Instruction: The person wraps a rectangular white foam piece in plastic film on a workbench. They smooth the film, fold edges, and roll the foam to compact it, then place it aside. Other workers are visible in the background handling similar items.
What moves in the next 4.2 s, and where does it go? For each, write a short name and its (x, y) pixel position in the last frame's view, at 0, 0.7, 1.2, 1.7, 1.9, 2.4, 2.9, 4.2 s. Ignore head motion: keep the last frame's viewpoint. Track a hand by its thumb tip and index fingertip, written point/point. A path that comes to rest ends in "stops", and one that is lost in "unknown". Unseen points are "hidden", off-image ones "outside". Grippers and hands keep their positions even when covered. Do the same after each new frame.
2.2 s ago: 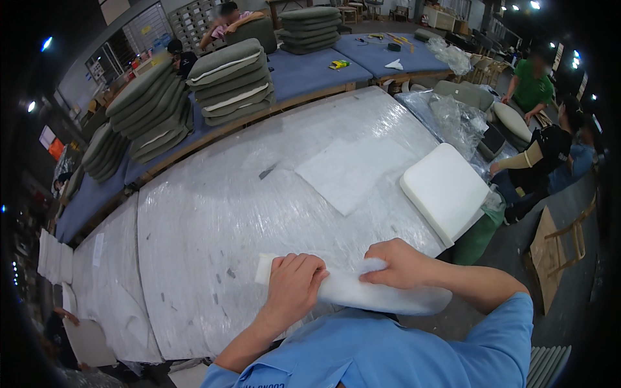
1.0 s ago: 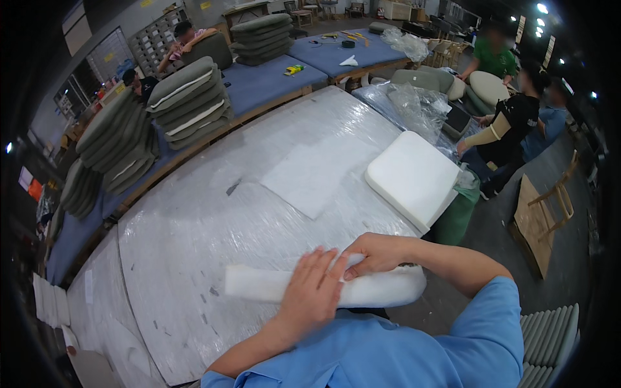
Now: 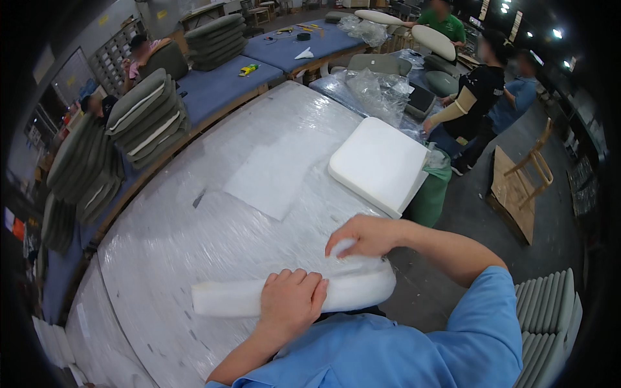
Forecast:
white batting-covered foam cushion: (299, 292) (312, 279) (313, 272) (314, 279) (318, 284) (283, 288) (276, 288) (293, 304)
wad of white batting scraps: (343, 247) (345, 256) (350, 264) (351, 270) (334, 247) (316, 258) (250, 253) (266, 290)
left hand: (322, 285)/(318, 285) (314, 271)/(309, 266) (343, 271)/(336, 248) (344, 288)/(337, 263) (334, 291)/(318, 267) (330, 293)/(319, 291) (253, 285)/(262, 284) (263, 312)/(234, 314)
right hand: (339, 258)/(333, 252) (345, 266)/(344, 268) (355, 273)/(343, 271) (356, 279)/(344, 280) (333, 256)/(326, 254) (318, 266)/(311, 268) (252, 266)/(250, 271) (264, 299)/(265, 296)

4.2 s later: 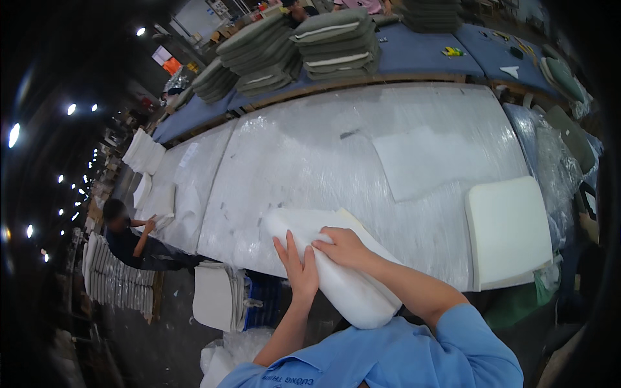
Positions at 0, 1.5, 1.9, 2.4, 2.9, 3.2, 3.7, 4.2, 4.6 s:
white batting-covered foam cushion: (332, 265) (343, 252) (337, 255) (334, 257) (340, 253) (343, 256) (334, 256) (327, 248) (333, 242)
wad of white batting scraps: (325, 238) (386, 261) (389, 261) (363, 261) (367, 261) (346, 224) (320, 213) (313, 213) (318, 194)
left hand: (307, 249)/(287, 232) (382, 310)/(384, 297) (353, 274)/(359, 260) (318, 265)/(304, 243) (327, 257)/(309, 234) (327, 257)/(309, 234) (332, 273)/(325, 246) (310, 269)/(317, 249) (304, 251)/(315, 241)
right hand: (316, 241)/(321, 241) (382, 264)/(377, 257) (376, 263)/(379, 264) (356, 266)/(362, 263) (363, 267)/(366, 260) (342, 229)/(347, 225) (318, 221)/(321, 215) (310, 217)/(313, 213) (310, 197)/(318, 199)

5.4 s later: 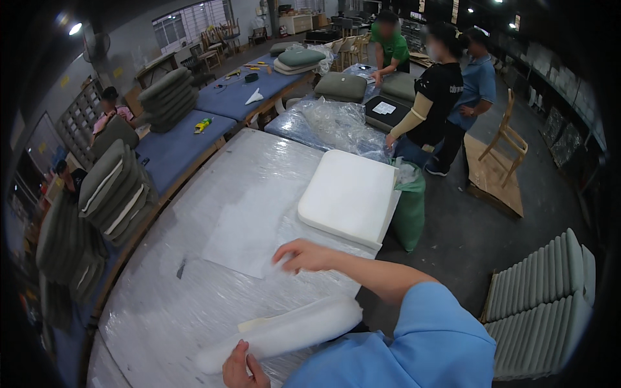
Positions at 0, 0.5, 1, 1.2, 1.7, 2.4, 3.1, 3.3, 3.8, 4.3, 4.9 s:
white batting-covered foam cushion: (283, 332) (285, 317) (300, 315) (292, 319) (290, 327) (292, 320) (278, 324) (277, 306) (258, 329) (256, 341) (255, 332)
wad of white batting scraps: (289, 260) (402, 204) (400, 183) (399, 182) hidden hidden hidden hidden hidden hidden hidden
left hand: (250, 358)/(243, 344) (248, 319)/(241, 307) (235, 326)/(227, 319) (234, 328)/(226, 324) (229, 334)/(218, 329) (242, 330)/(236, 321) (195, 355)/(200, 347) (207, 331)/(212, 328) (204, 363)/(219, 355) (213, 373)/(222, 372) (238, 360)/(225, 365)
right hand: (284, 270)/(274, 265) (401, 207)/(406, 203) (402, 183)/(403, 180) (398, 185)/(398, 181) (405, 198)/(399, 195) (389, 225)/(382, 207) (341, 307)/(330, 299) (332, 294)/(324, 284) (291, 301)/(292, 296) (287, 311)/(289, 298) (331, 303)/(333, 303)

